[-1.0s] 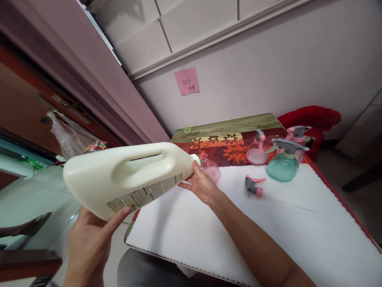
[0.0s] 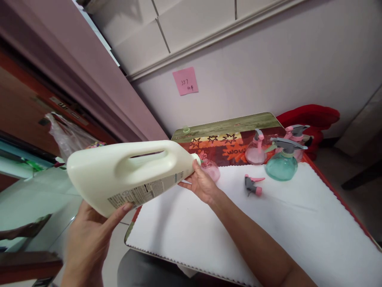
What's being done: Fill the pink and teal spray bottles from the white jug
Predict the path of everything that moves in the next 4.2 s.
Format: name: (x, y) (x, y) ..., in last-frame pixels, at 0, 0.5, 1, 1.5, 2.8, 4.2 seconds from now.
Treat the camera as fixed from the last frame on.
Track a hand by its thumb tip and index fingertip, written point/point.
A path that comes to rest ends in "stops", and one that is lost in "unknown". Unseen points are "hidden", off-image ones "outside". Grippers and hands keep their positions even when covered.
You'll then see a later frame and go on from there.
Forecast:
white jug with green spout: (133, 175) (133, 174) (133, 172) (134, 171) (137, 168) (138, 165)
left hand: (131, 201)/(112, 185) (132, 199)/(113, 184) (133, 197)/(115, 183) (132, 197)/(115, 181) (133, 195)/(116, 177) (134, 192)/(118, 174)

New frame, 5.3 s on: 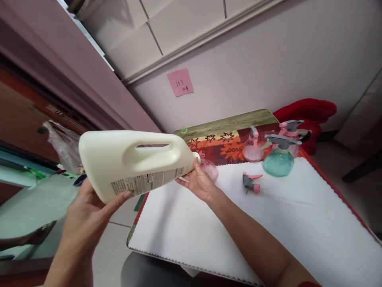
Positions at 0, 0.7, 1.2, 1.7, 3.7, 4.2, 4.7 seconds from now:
white jug with green spout: (136, 164) (139, 161) (140, 157) (142, 153) (150, 139) (147, 203) (164, 203)
left hand: (135, 190)/(118, 172) (135, 186)/(120, 169) (135, 184)/(119, 162) (136, 179)/(116, 153) unknown
right hand: (195, 156)/(182, 158) (197, 156)/(183, 157) (198, 155)/(184, 155) (198, 155)/(184, 155) (202, 152)/(185, 154) (179, 170)/(183, 161) (171, 187)/(181, 163)

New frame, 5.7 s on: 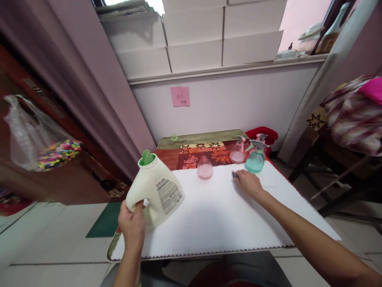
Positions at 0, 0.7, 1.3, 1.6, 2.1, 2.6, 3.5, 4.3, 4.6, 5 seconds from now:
white jug with green spout: (156, 191) (148, 178) stops
translucent pink spray bottle: (205, 168) (205, 168) (205, 168) (205, 168) (205, 171) (205, 184) (205, 185) (205, 187) (204, 187) (208, 185)
grey and pink spray head with tube: (236, 175) (240, 179) (238, 179) (243, 166) (275, 146) (258, 131) (221, 157) (212, 158) (211, 159) (219, 158)
left hand: (143, 197)/(139, 198) (142, 186)/(135, 190) (184, 190)/(170, 183) (212, 181)/(196, 170) (213, 175)/(198, 168) (200, 185)/(204, 180) (186, 182)/(205, 179) (186, 184)/(210, 185) (191, 182)/(206, 184) (211, 194)/(201, 177)
right hand: (235, 177)/(235, 177) (244, 183)/(243, 179) (243, 182)/(244, 181) (244, 171)/(245, 170) (270, 148)/(267, 148) (248, 138)/(246, 138) (214, 159)/(213, 163) (208, 163)/(205, 168) (207, 163)/(205, 168) (214, 161)/(211, 166)

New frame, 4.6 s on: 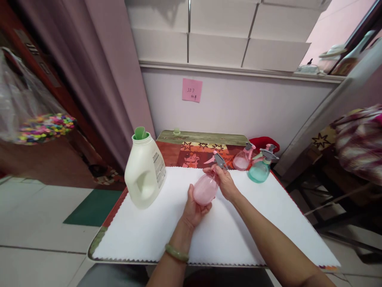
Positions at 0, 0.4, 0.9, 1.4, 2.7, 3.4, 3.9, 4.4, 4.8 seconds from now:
translucent pink spray bottle: (205, 190) (210, 188) (210, 191) (211, 189) (212, 188) (213, 185) (276, 180) (280, 182) (280, 183)
grey and pink spray head with tube: (218, 161) (226, 161) (224, 163) (228, 162) (229, 164) (228, 166) (287, 166) (290, 167) (292, 168)
left hand: (193, 183)/(208, 187) (216, 199)/(204, 179) (197, 185)/(215, 191) (216, 201)/(204, 181) (212, 196)/(206, 180) (204, 184)/(216, 182) (209, 187)/(213, 187) (211, 188)/(214, 187) (214, 186)/(214, 188)
right hand: (216, 165)/(212, 170) (223, 164)/(218, 169) (222, 168)/(215, 172) (225, 166)/(217, 171) (224, 166)/(221, 171) (207, 191)/(218, 176) (265, 183)/(281, 175) (276, 185)/(302, 182) (251, 193)/(253, 182)

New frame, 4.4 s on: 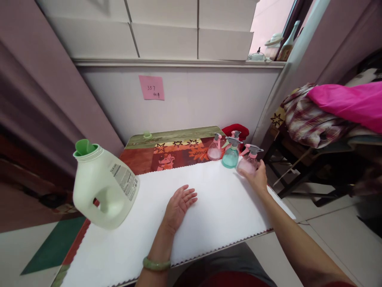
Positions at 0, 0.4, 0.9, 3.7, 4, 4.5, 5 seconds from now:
left hand: (184, 189)/(188, 187) (187, 186)/(189, 188) (169, 200)/(158, 190) (164, 208)/(151, 197) unknown
right hand: (244, 169)/(264, 161) (222, 183)/(224, 172) (213, 194)/(217, 177) (245, 195)/(256, 182) (248, 194)/(257, 183) (249, 195)/(256, 184) (248, 193)/(252, 185)

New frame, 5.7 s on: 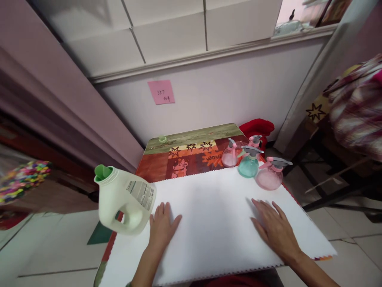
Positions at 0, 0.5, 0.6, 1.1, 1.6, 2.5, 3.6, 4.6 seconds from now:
white jug with green spout: (125, 201) (125, 201) (125, 201) (125, 201) (129, 198) (175, 171) (185, 171) (173, 185)
translucent pink spray bottle: (269, 177) (269, 177) (269, 177) (269, 177) (269, 177) (269, 177) (268, 177) (205, 243)
grey and pink spray head with tube: (277, 163) (277, 163) (277, 163) (277, 163) (277, 163) (277, 163) (275, 162) (194, 195)
left hand: (177, 213)/(168, 203) (187, 179)/(182, 151) (184, 178)/(180, 150) (178, 196)/(167, 179) (127, 207)/(121, 209) (195, 184)/(192, 183) (214, 178)/(211, 180) (194, 222)/(195, 191)
right hand: (255, 216)/(253, 200) (211, 169)/(204, 145) (213, 167)/(205, 144) (218, 190)/(219, 176) (247, 207)/(247, 199) (241, 211)/(240, 205) (258, 181)/(279, 171) (207, 257)/(199, 205)

